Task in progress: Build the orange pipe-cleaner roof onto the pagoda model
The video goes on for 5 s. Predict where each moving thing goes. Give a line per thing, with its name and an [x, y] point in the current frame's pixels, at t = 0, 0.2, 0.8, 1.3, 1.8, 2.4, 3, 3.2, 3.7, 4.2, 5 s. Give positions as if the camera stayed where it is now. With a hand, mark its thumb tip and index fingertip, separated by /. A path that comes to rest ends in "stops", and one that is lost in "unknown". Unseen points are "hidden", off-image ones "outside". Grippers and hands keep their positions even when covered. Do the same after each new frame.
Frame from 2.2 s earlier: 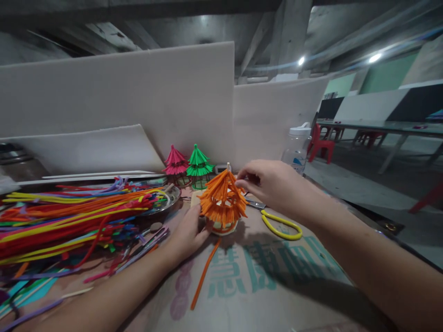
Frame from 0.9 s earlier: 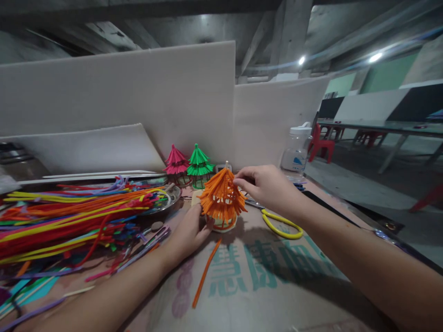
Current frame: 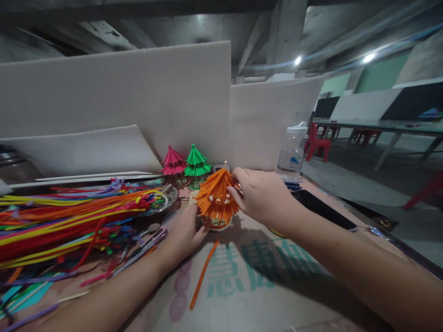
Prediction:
scissors with red and yellow handles: [277, 231] [277, 231] [277, 231] [277, 231] [277, 231] [277, 231] [277, 231] [277, 231] [277, 231] [277, 231] [269, 208]
left hand: [207, 221]/[206, 213] [207, 222]/[205, 211] [207, 220]/[205, 206] stops
right hand: [231, 185]/[237, 185] [234, 184]/[240, 186] [239, 175]/[241, 182] [235, 212]/[225, 198] [232, 239]/[226, 239] [245, 184]/[243, 185] [265, 161]/[265, 173] [256, 187]/[253, 186] [251, 193]/[254, 206] unknown

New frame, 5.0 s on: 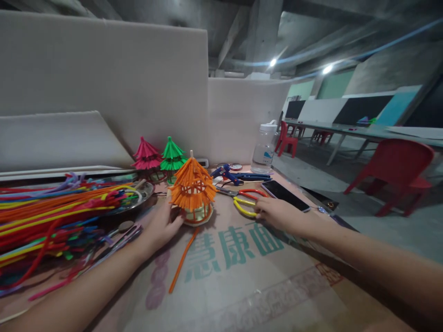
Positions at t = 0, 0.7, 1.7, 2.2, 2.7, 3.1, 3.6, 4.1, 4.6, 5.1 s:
short orange pipe cleaner: [182, 260] [182, 260] [182, 260] [185, 241] [201, 213] [198, 216] [196, 209] [161, 129] [164, 146] [165, 147]
scissors with red and yellow handles: [243, 198] [219, 196] stops
blue hot glue gun: [224, 172] [224, 172] [224, 172] [224, 172] [224, 172] [224, 172] [224, 172] [224, 172] [213, 169] [217, 166]
right hand: [256, 213]/[256, 216] [251, 202]/[244, 199] [219, 231]/[214, 234] [205, 236]/[202, 239] [208, 220]/[213, 225] [205, 227]/[209, 233] [205, 231]/[206, 237] [230, 169]/[232, 174] [214, 173]/[216, 171] [215, 172]/[217, 170]

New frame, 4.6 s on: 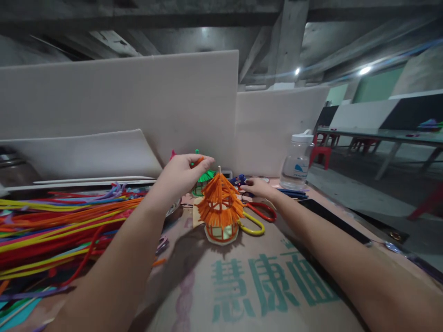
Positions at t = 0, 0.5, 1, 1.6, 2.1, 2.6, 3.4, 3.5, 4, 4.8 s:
orange pipe-cleaner pagoda model: [221, 208] [215, 210] [212, 215] [208, 216] [216, 220] stops
short orange pipe cleaner: [199, 160] [205, 161] [194, 157] [196, 161] [199, 166] [204, 166] stops
blue hot glue gun: [240, 182] [246, 178] [266, 165] [263, 132] [263, 180] [268, 185] stops
left hand: [215, 159]/[213, 168] [223, 166]/[220, 171] [218, 163]/[216, 170] [210, 168]/[205, 173] [215, 173]/[213, 178] [220, 174]/[217, 180] [223, 177]/[220, 180] stops
right hand: [240, 185]/[241, 183] [242, 184]/[243, 181] [252, 174]/[252, 170] [248, 138]/[250, 145] [247, 191]/[250, 192] [257, 195]/[258, 199] [254, 202]/[261, 198] stops

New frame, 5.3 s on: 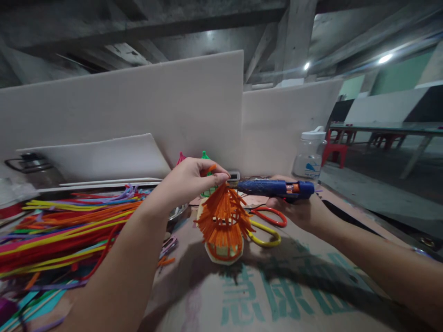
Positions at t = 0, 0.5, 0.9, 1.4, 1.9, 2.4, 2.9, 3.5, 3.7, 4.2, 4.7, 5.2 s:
short orange pipe cleaner: [212, 169] [212, 169] [211, 168] [208, 168] [203, 164] [205, 171] [205, 167] stops
blue hot glue gun: [276, 189] [277, 188] [278, 186] [277, 191] [277, 190] [276, 187] [274, 197] [269, 205] stops
left hand: [230, 177]/[226, 181] [230, 177]/[226, 182] [229, 177]/[225, 180] [225, 175]/[224, 179] [219, 169]/[216, 177] [227, 174]/[222, 181] [225, 176]/[216, 182] stops
right hand: [266, 201]/[267, 197] [261, 201]/[268, 196] [263, 202]/[268, 201] [268, 200]/[260, 204] [267, 200]/[264, 206] [267, 197]/[265, 199] [265, 211]/[261, 199] [260, 223]/[265, 211] [259, 222]/[264, 211] [259, 223]/[264, 211] [257, 219]/[264, 210] [261, 220]/[262, 209]

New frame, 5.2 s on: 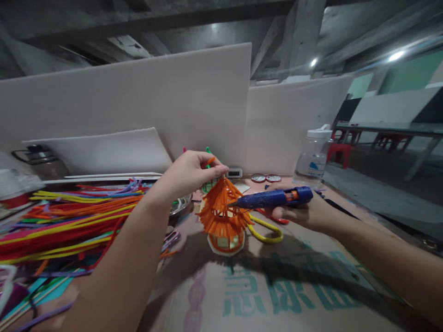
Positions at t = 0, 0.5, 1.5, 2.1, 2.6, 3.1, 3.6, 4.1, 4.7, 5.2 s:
blue hot glue gun: [275, 198] [275, 196] [274, 197] [276, 194] [279, 190] [281, 187] [280, 189] [278, 192] [275, 197] [281, 185]
right hand: [265, 215]/[265, 205] [266, 212]/[259, 193] [263, 216]/[266, 202] [266, 211]/[263, 195] [268, 204]/[265, 194] [267, 196]/[265, 184] [269, 200]/[264, 190] [265, 207]/[263, 192] [262, 213]/[265, 198] [271, 196]/[264, 195]

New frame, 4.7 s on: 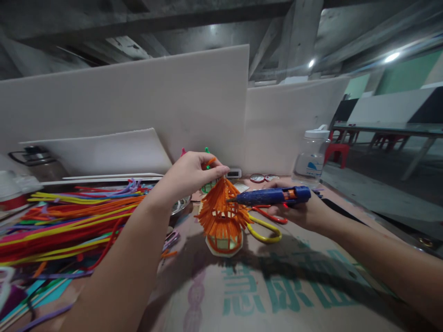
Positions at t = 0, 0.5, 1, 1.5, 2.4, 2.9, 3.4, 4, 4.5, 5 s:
blue hot glue gun: [273, 196] [279, 184] [281, 186] [279, 189] [274, 200] [275, 197] [274, 199] [275, 196] [277, 194] [279, 192]
right hand: [260, 213]/[264, 197] [269, 196]/[262, 195] [271, 201]/[267, 195] [267, 205]/[267, 190] [262, 219]/[261, 203] [263, 213]/[262, 198] [261, 216]/[263, 197] [261, 213]/[265, 195] [263, 209]/[267, 194] [264, 207]/[268, 192]

